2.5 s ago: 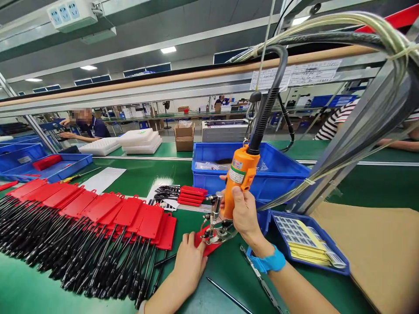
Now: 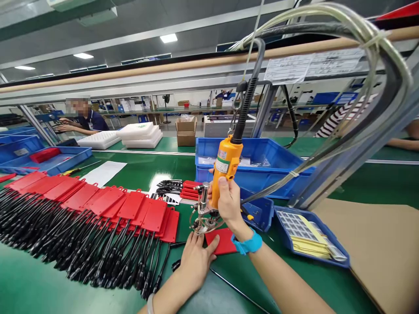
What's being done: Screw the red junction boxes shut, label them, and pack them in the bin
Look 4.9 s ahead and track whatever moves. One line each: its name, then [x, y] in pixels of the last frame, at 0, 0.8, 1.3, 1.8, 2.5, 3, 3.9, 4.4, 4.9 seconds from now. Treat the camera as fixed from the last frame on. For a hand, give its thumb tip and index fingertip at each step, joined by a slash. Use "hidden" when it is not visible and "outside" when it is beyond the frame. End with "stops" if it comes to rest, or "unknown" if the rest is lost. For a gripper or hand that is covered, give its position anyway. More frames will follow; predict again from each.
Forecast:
orange electric screwdriver: [224, 170] [275, 147] [250, 186] [249, 204] [325, 165] [308, 172] [284, 172] [257, 177] [255, 180]
red junction box with cables: [221, 242] [223, 239] [212, 234] [208, 214] [202, 186] [196, 181] stops
red junction box with cables: hidden hidden hidden hidden hidden hidden [194, 224] [215, 236] [216, 235]
left hand: [216, 254]/[219, 236] [212, 252]/[215, 236] [213, 252]/[210, 230] unknown
right hand: [222, 175]/[212, 178] [261, 165]/[238, 157] [245, 195]/[227, 185] [241, 217]/[225, 218] [328, 168]/[297, 171] [308, 176]/[273, 173] [279, 179]/[258, 177] [254, 183]/[237, 178] [253, 187]/[234, 180]

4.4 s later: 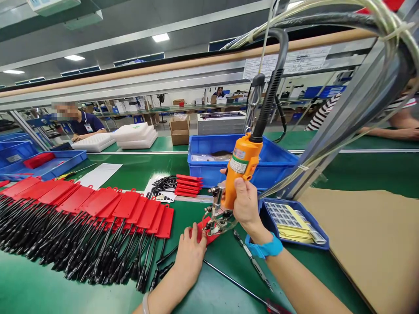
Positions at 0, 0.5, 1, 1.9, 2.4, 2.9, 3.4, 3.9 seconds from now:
orange electric screwdriver: [239, 170] [237, 173] [237, 173] [227, 151] [213, 166] [232, 132] [209, 165] [207, 169]
red junction box with cables: [208, 230] [209, 229] [208, 230] [208, 233] [208, 233] [219, 235] [216, 235] [214, 236]
left hand: [201, 246]/[204, 233] [199, 244]/[203, 234] [199, 244]/[203, 235] [202, 244]/[205, 233] [201, 243]/[204, 232] [212, 253]/[209, 230] [210, 249]/[209, 229] [210, 249]/[209, 230]
right hand: [236, 176]/[222, 173] [235, 179]/[220, 175] [233, 182]/[220, 181] [225, 157]/[212, 157] [211, 172]/[204, 174] [228, 147]/[212, 146] [206, 171]/[197, 170] [202, 174]/[197, 177]

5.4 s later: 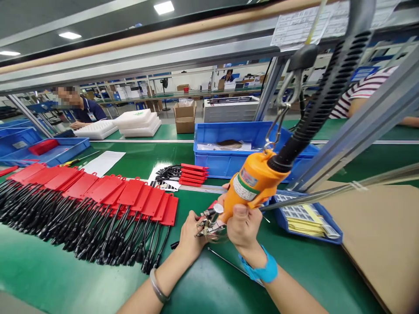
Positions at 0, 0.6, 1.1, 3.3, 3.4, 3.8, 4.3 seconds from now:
orange electric screwdriver: [247, 188] [340, 139] [306, 160] hidden hidden [249, 155] [247, 162]
red junction box with cables: hidden [198, 174] [198, 166] stops
red junction box with cables: hidden hidden hidden [141, 207] [179, 210] [207, 219] [206, 219]
right hand: [237, 202]/[220, 209] [358, 148]/[290, 148] [310, 165]/[274, 161] unknown

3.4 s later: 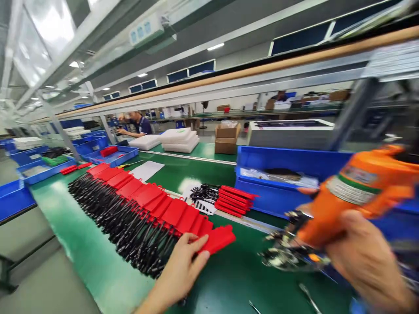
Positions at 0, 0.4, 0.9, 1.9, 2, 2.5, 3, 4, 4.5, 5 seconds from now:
orange electric screwdriver: hidden [329, 200] [326, 208] [305, 189] [301, 189] [282, 192] [306, 173] [405, 170] [326, 225] [339, 251]
red junction box with cables: [217, 239] [253, 265] [251, 263] [257, 272] [257, 273] [258, 269] [266, 275] [267, 277] [252, 270] [254, 262]
left hand: [206, 249]/[211, 239] [239, 277]/[248, 264] [238, 277]/[247, 264] [239, 282]/[249, 268] [238, 281]/[249, 268] [238, 282]/[250, 267] [249, 287]/[252, 263] [250, 290]/[252, 266] [253, 295]/[249, 268] [253, 293]/[251, 271]

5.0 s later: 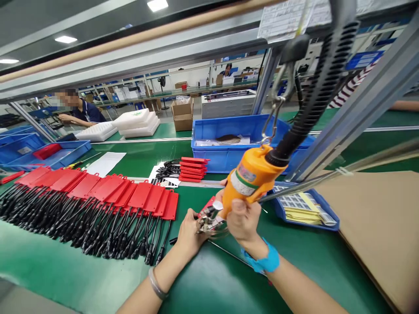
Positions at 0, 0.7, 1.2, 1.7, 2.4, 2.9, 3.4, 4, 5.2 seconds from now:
orange electric screwdriver: [245, 181] [299, 145] [280, 149] [266, 152] [249, 150] [244, 157] [241, 159] [242, 157] hidden
red junction box with cables: [208, 211] [191, 188] stops
red junction box with cables: hidden hidden [141, 196] [142, 196] [207, 216] [207, 216] [206, 216] [208, 217] [208, 213]
left hand: [212, 232]/[209, 219] [176, 188]/[182, 177] [153, 207]/[144, 196] [143, 204]/[135, 196] [200, 230]/[205, 215] [201, 231]/[206, 217] [205, 234]/[206, 215] [212, 237]/[207, 214] [217, 233]/[209, 213]
right hand: [236, 197]/[223, 193] [297, 157]/[269, 152] unknown

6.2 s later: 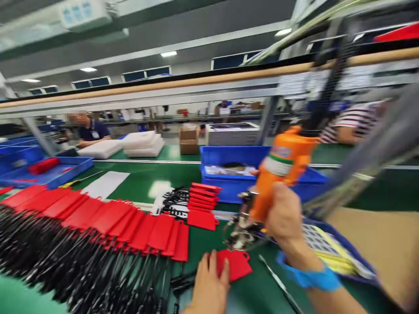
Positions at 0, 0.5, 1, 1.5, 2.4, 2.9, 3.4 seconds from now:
orange electric screwdriver: [276, 174] [259, 189] [253, 194] [285, 170] [277, 194] [281, 211] [279, 229]
red junction box with cables: [233, 264] [233, 264] [233, 266] [244, 266] [244, 271] [229, 257] [223, 256]
left hand: [223, 279]/[226, 259] [221, 280]/[227, 260] [221, 281]/[227, 260] [235, 291]/[235, 262] [233, 285]/[235, 265] [229, 279]/[223, 263] [230, 277]/[225, 258]
right hand: [261, 178]/[250, 175] [260, 193]/[240, 187] [252, 197]/[237, 196] [288, 179]/[252, 170] [274, 205]/[246, 195] [281, 221]/[252, 214] [275, 247]/[251, 247]

